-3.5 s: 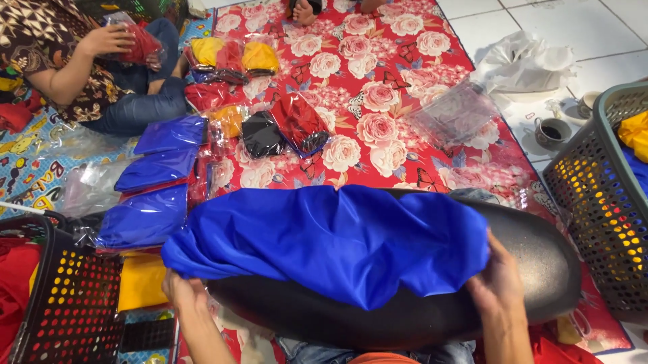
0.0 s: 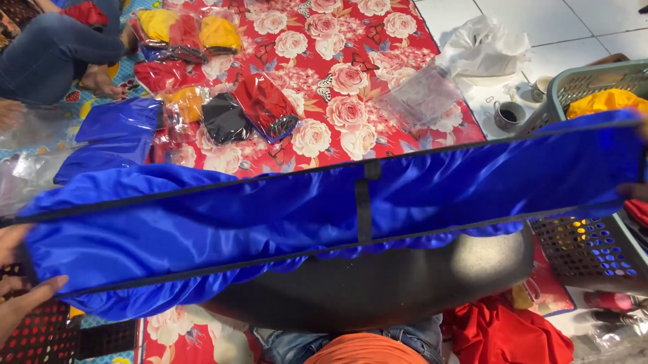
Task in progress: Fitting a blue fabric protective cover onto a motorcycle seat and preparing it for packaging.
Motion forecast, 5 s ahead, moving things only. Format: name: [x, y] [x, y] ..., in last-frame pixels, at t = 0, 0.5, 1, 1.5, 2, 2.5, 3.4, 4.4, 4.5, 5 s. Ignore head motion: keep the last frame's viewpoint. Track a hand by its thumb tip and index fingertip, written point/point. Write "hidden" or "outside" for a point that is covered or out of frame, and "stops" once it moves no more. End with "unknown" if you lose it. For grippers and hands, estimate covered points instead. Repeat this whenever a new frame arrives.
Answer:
blue satin seat cover: [329, 214] [332, 216] [332, 138] [348, 217] [352, 225] [351, 224] [359, 218] [350, 219] [348, 216] [348, 213]
left hand: [65, 284]/[40, 228] [49, 225]/[67, 205] [83, 215]/[83, 203] [169, 285]/[151, 297] [177, 293]/[165, 288] [146, 291]/[132, 295] [219, 292]/[223, 289] [170, 299]/[163, 300] [171, 300]/[160, 301] [298, 298]/[306, 294]

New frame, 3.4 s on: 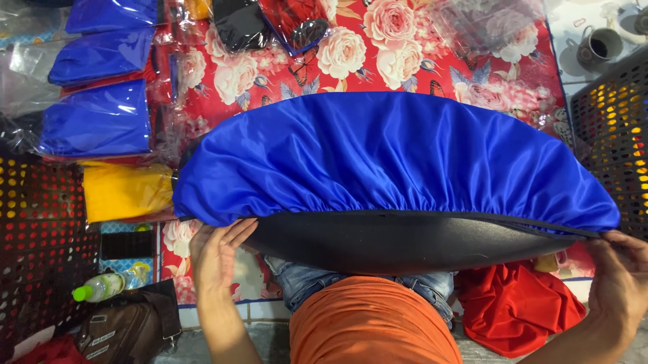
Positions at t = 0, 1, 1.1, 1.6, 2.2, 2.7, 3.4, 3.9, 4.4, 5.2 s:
blue satin seat cover: [390, 160] [381, 162] [379, 158] [382, 156] [401, 151] [410, 147] stops
left hand: [229, 222]/[233, 219] [179, 222]/[171, 223] [180, 224]/[168, 224] [313, 244]/[321, 238] [372, 214]/[372, 215] [377, 211]/[375, 203] [388, 208]/[383, 196] [382, 208]/[382, 201] [382, 210]/[383, 203] [375, 214]/[377, 210]
right hand: [595, 241]/[615, 237] [386, 223]/[388, 220] [393, 223]/[398, 218] [468, 212]/[488, 216] [429, 206]/[431, 195] [398, 202]/[401, 194] [398, 199]/[399, 191] [400, 199]/[398, 195] [406, 199]/[402, 197] [421, 198]/[405, 203]

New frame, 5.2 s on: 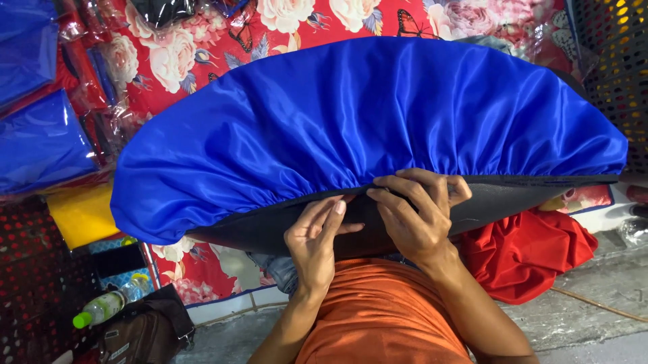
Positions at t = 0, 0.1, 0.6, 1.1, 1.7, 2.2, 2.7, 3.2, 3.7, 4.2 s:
blue satin seat cover: [364, 119] [359, 120] [341, 129] [329, 133] [332, 133] [331, 138] [334, 134] [318, 133] [321, 123] [319, 121]
left hand: [342, 204]/[344, 197] [331, 216]/[336, 208] [184, 252]/[133, 239] [156, 243]/[140, 236] [131, 258]/[145, 245] [138, 240]/[140, 242] [148, 255]/[157, 246] [139, 225]/[148, 219] [132, 192]/[116, 205] [117, 179]/[141, 205]
right hand: [387, 182]/[368, 192] [384, 187]/[367, 191] [358, 197]/[344, 195] [358, 201]/[348, 199] [352, 198]/[347, 197] [352, 196]/[348, 202] [349, 202]/[345, 198] [346, 200]/[343, 196] [336, 191]/[328, 187] [336, 192]/[329, 187]

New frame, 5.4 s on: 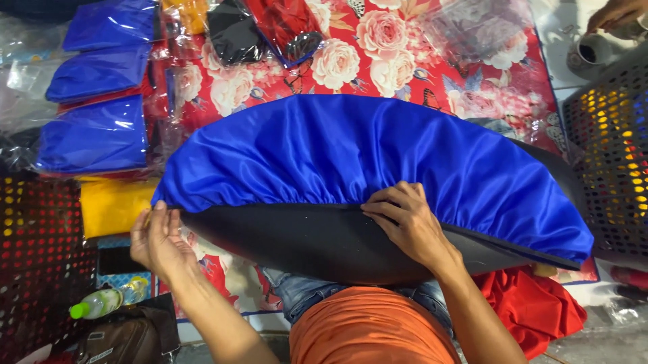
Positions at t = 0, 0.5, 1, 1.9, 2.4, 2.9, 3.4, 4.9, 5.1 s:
blue satin seat cover: [370, 160] [343, 170] [452, 169] [443, 166] [439, 170] [443, 177] [446, 175] [424, 172] [417, 174]
left hand: [163, 204]/[149, 214] [116, 189]/[105, 185] unknown
right hand: [368, 211]/[364, 211] [371, 216]/[368, 215] [379, 242]/[397, 198] [562, 217]/[569, 219] [577, 212]/[583, 217] [568, 236]/[572, 246] [567, 236]/[568, 240] [548, 224]/[550, 227] [541, 224]/[541, 224]

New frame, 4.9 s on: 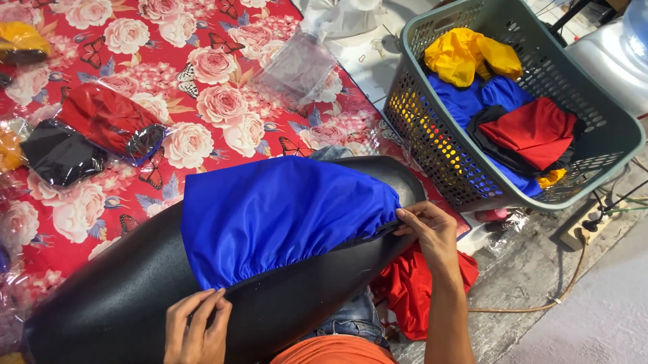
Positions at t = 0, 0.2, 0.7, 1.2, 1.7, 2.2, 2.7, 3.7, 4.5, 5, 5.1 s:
blue satin seat cover: [283, 217] [280, 221] [279, 221] [280, 219] [292, 215] [276, 227] [276, 227] [281, 222] [281, 217] [266, 227] [262, 227]
left hand: [216, 286]/[225, 289] [223, 292]/[226, 296] [224, 296]/[224, 296] [222, 297]/[226, 293] [170, 191]/[170, 179] [189, 178]/[186, 188] [185, 183]/[189, 191] [191, 249]/[182, 284] [233, 283]/[227, 309] [204, 288]/[204, 301] [199, 289]/[199, 298]
right hand: [398, 212]/[402, 212] [395, 213]/[396, 213] [398, 213]/[400, 215] [392, 216]/[396, 213] [394, 213]/[400, 212] [388, 213]/[394, 215] [389, 214]/[395, 215] [390, 213]/[396, 214] [455, 194]/[469, 143] [367, 219]/[374, 191] [368, 224]/[373, 197]

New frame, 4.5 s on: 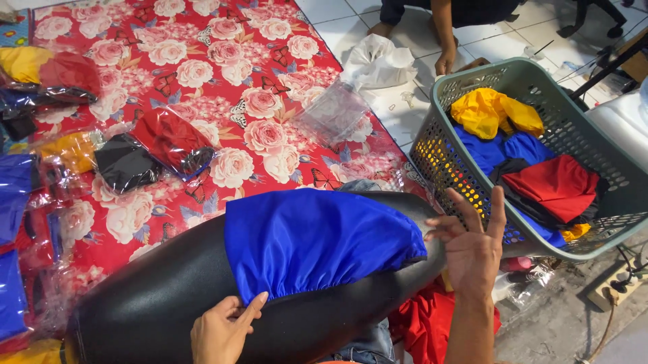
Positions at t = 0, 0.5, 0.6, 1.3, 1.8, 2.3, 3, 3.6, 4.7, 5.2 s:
blue satin seat cover: [316, 241] [300, 249] [296, 248] [273, 257] [272, 253] [272, 260] [271, 259] [266, 259] [280, 259] [263, 276]
left hand: [266, 296]/[257, 320] [237, 298]/[234, 311] [232, 298]/[229, 309] [190, 303]/[185, 313] [326, 306]/[325, 303] [376, 290]/[367, 277] [381, 285]/[367, 275] [374, 279]/[365, 276] [244, 329]/[269, 322] [247, 302]/[222, 313]
right hand: [481, 234]/[495, 191] [394, 252]/[402, 227] [394, 258]/[401, 233] [388, 270]/[389, 255] [461, 252]/[481, 199] [443, 131]/[409, 126] [403, 154]/[405, 136] [383, 245]/[383, 253] [370, 289]/[382, 259] [390, 258]/[364, 239]

